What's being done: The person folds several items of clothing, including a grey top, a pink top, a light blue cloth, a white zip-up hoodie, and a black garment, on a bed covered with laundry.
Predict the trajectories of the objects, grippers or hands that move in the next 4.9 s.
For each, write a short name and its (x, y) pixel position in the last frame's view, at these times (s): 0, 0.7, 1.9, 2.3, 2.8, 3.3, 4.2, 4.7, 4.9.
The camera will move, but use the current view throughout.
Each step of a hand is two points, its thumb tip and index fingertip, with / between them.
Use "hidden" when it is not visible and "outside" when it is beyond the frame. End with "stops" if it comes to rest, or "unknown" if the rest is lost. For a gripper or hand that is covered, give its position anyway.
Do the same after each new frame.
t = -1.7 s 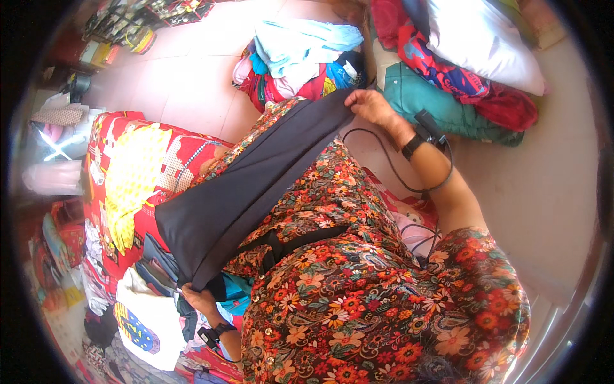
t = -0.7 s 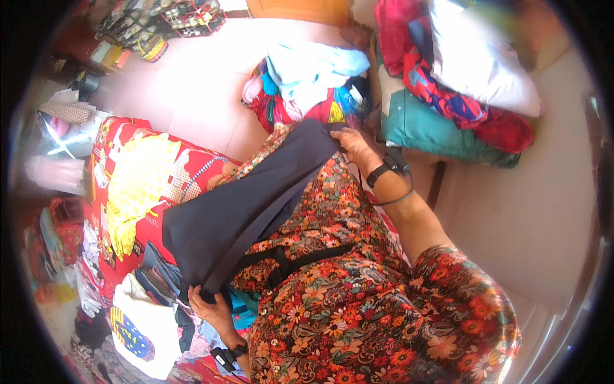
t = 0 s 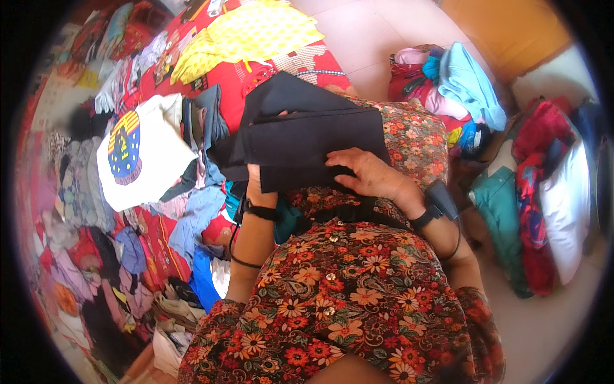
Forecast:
black trousers: (293, 139) (299, 127) (316, 126) (347, 128) (360, 131) (360, 135) (354, 135) stops
left hand: (258, 139)/(281, 125) (339, 148)/(344, 140) (392, 128)/(391, 108) (431, 143)/(430, 133) (431, 144)/(432, 141) (427, 157)/(423, 156) (418, 163)/(415, 161) stops
right hand: (339, 181)/(331, 164) (375, 122)/(364, 112) (483, 124)/(468, 108) (457, 133)/(444, 126) (447, 147)/(450, 139) (440, 155)/(439, 154) (434, 159)/(432, 157) (434, 165)/(429, 159) (433, 167)/(430, 164)

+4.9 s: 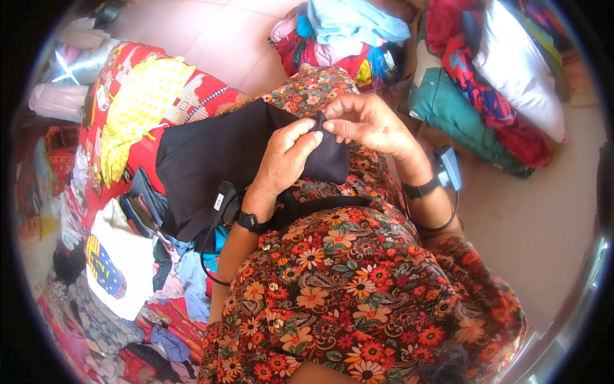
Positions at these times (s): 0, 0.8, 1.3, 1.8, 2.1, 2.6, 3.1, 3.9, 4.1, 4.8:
left hand: (318, 135)/(317, 133) (316, 138)/(317, 136) (310, 137)/(314, 140) (308, 136)/(313, 138) (307, 136)/(312, 138) (303, 126)/(311, 127) (296, 117)/(305, 122) (292, 111)/(297, 119) (295, 112)/(302, 117) (320, 135)/(317, 135)
right hand: (330, 124)/(327, 123) (328, 126)/(326, 128) (330, 125)/(325, 125) (324, 122)/(323, 126) (324, 124)/(322, 127) (326, 112)/(324, 112) (313, 136)/(317, 116) (316, 128)/(313, 119) (320, 121)/(320, 115) (329, 126)/(319, 110)

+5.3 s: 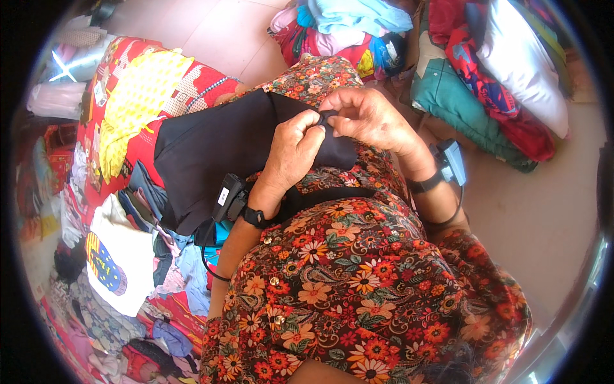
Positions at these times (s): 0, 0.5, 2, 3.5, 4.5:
black trousers: (243, 140) (236, 139) (253, 129) (278, 127) (267, 128)
left hand: (318, 126)/(319, 132) (311, 117)/(315, 114) (257, 173)/(255, 164) (254, 137)/(254, 127) (260, 169)/(258, 163)
right hand: (336, 121)/(320, 109) (347, 105)/(336, 88) (443, 69)/(439, 60) (422, 89)/(422, 85) (395, 99)/(391, 103)

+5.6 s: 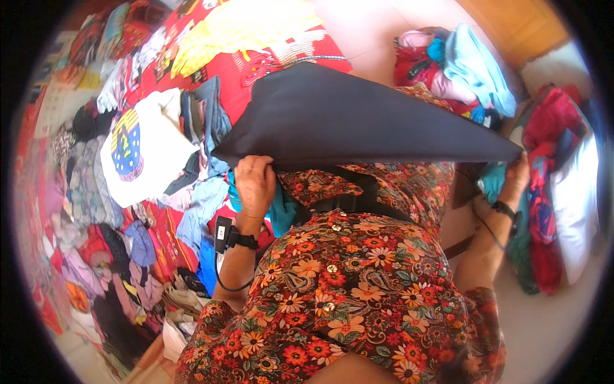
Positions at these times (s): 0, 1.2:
left hand: (267, 168)/(269, 160) (250, 157)/(255, 151)
right hand: (521, 151)/(518, 149) (409, 74)/(409, 68)

